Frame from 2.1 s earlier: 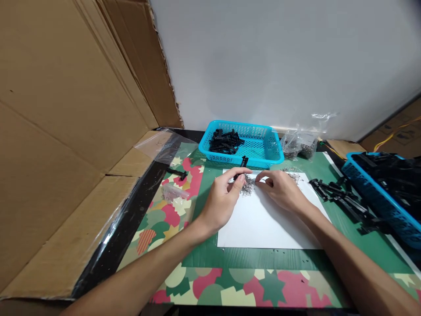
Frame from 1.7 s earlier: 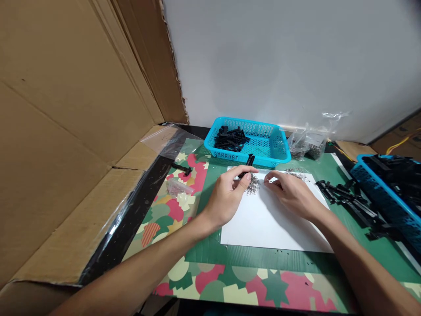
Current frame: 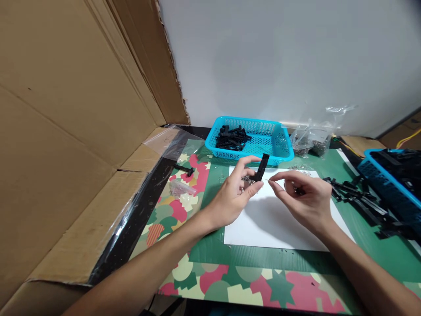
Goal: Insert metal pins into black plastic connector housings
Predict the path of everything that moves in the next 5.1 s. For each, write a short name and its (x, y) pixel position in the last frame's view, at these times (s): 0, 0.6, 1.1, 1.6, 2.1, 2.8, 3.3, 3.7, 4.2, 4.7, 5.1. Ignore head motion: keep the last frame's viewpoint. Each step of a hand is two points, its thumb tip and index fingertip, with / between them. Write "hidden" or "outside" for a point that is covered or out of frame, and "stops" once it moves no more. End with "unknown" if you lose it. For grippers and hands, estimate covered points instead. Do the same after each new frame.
black plastic connector housing: (261, 169) (264, 173) (265, 175) (265, 177) (266, 178) (272, 184) (262, 188) (274, 202) stops
left hand: (264, 183)/(262, 161) (268, 190)/(266, 172) (267, 191)/(267, 172) (263, 192)/(266, 174) (264, 192)/(270, 175) (268, 188)/(272, 191) (266, 193)/(262, 186) (267, 205)/(268, 197) (269, 209)/(270, 203) (269, 205)/(270, 205) (266, 202)/(266, 207)
right hand: (274, 182)/(273, 184) (274, 187)/(269, 192) (273, 188)/(268, 192) (273, 190)/(267, 194) (272, 190)/(266, 194) (273, 189)/(270, 194) (273, 191)/(270, 194) (317, 167)/(282, 181) (288, 163)/(282, 202) (280, 168)/(281, 205) (275, 169)/(281, 204)

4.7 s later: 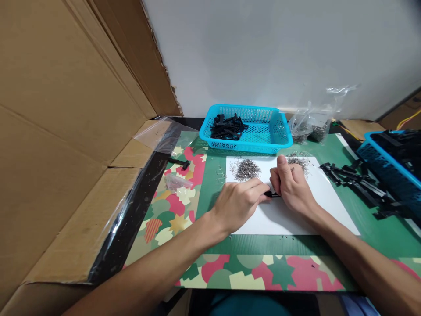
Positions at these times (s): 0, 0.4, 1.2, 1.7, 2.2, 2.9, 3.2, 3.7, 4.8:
black plastic connector housing: (272, 195) (272, 194) (288, 178) (357, 172) hidden hidden hidden hidden hidden
black plastic connector housing: hidden hidden hidden hidden hidden hidden (240, 110) (257, 173) (257, 179)
left hand: (267, 194)/(268, 194) (264, 191)/(264, 196) (273, 189)/(272, 182) (375, 185)/(366, 180) (338, 134)/(334, 133) unknown
right hand: (277, 155)/(279, 194) (273, 157)/(279, 192) (301, 138)/(294, 167) (264, 151)/(265, 150) (270, 157)/(265, 181) (278, 158)/(274, 175) (310, 141)/(293, 160) (301, 150)/(301, 168) (292, 163)/(290, 166)

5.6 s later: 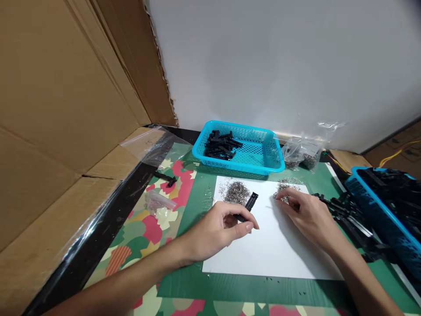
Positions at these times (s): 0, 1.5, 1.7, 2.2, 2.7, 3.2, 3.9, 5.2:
black plastic connector housing: (248, 206) (246, 205) (244, 200) (247, 205) (253, 219) (254, 221) (255, 222) (266, 234)
thin metal rod tool: hidden hidden hidden (266, 233) hidden hidden hidden (276, 225)
left hand: (256, 226)/(258, 230) (262, 226)/(256, 224) (257, 222)/(255, 223) (250, 228)/(253, 227) (251, 229)/(258, 209) (256, 234)/(256, 221) (257, 236)/(254, 221) (265, 251)/(248, 243)
right hand: (279, 200)/(278, 203) (260, 218)/(260, 226) (262, 221)/(259, 221) (265, 230)/(256, 230) (272, 208)/(269, 215) (266, 213)/(266, 225) (267, 218)/(265, 227) (277, 192)/(283, 230)

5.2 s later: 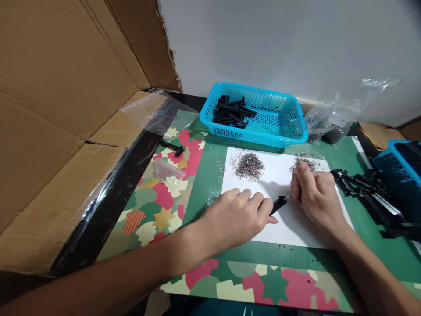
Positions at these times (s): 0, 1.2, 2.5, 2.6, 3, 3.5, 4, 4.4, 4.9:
black plastic connector housing: (278, 205) (273, 206) (250, 152) (252, 153) (252, 154) (252, 154) (257, 159) (253, 157) (252, 158)
left hand: (275, 219)/(257, 212) (270, 215)/(255, 211) (249, 157)/(244, 150) (250, 157)/(245, 152) (250, 157)/(248, 156) (250, 157)/(247, 156) (252, 168)/(254, 156) (252, 167)/(253, 158) (254, 169)/(261, 169)
right hand: (297, 162)/(297, 201) (296, 163)/(296, 194) (266, 173)/(263, 176) (267, 172)/(264, 175) (264, 172)/(262, 176) (264, 173)/(262, 175) (269, 167)/(269, 173) (269, 170)/(269, 176) (265, 170)/(264, 177)

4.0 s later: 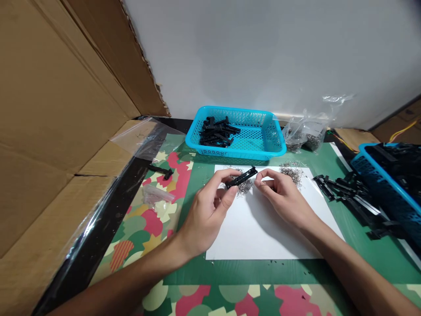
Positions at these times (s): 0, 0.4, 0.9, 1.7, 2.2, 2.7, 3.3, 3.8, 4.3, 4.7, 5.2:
black plastic connector housing: (241, 178) (238, 177) (237, 178) (236, 179) (235, 177) (230, 181) (233, 179) (238, 175) (239, 178) (242, 183) (244, 186)
thin metal rod tool: hidden hidden hidden hidden hidden (251, 207) (253, 212) (256, 209) (259, 212) (258, 219) (260, 220)
left hand: (236, 188)/(239, 176) (237, 187)/(238, 177) (239, 189)/(246, 187) (241, 190)/(243, 190) (241, 189)/(243, 190) (234, 190)/(236, 199) (236, 193)/(237, 198) (232, 189)/(240, 187) (241, 192)/(231, 171) (246, 199)/(238, 179) (245, 202)/(238, 186)
right hand: (255, 184)/(257, 188) (256, 186)/(257, 191) (250, 187)/(252, 193) (244, 186)/(245, 189) (245, 187)/(245, 192) (243, 197)/(237, 194) (247, 200)/(246, 202) (247, 196)/(247, 199) (253, 197)/(251, 203) (252, 201)/(250, 209) (253, 203)/(252, 217)

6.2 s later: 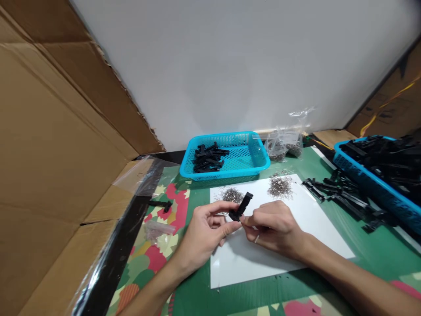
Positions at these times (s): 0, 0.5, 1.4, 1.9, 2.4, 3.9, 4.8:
black plastic connector housing: (242, 206) (243, 203) (258, 230) (259, 236) (259, 237) (245, 217) (243, 224)
thin metal rod tool: (257, 238) (258, 231) (269, 212) hidden hidden hidden hidden
left hand: (243, 222)/(238, 210) (238, 213)/(240, 205) (251, 238)/(253, 231) (254, 241)/(254, 240) (255, 243)/(256, 242) (241, 228)/(244, 224) (242, 226)/(244, 221)
right hand: (247, 225)/(250, 238) (247, 216)/(241, 218) (280, 188)/(250, 204) (248, 197)/(261, 235) (244, 200)/(263, 236) (247, 226)/(250, 231) (248, 223)/(252, 232)

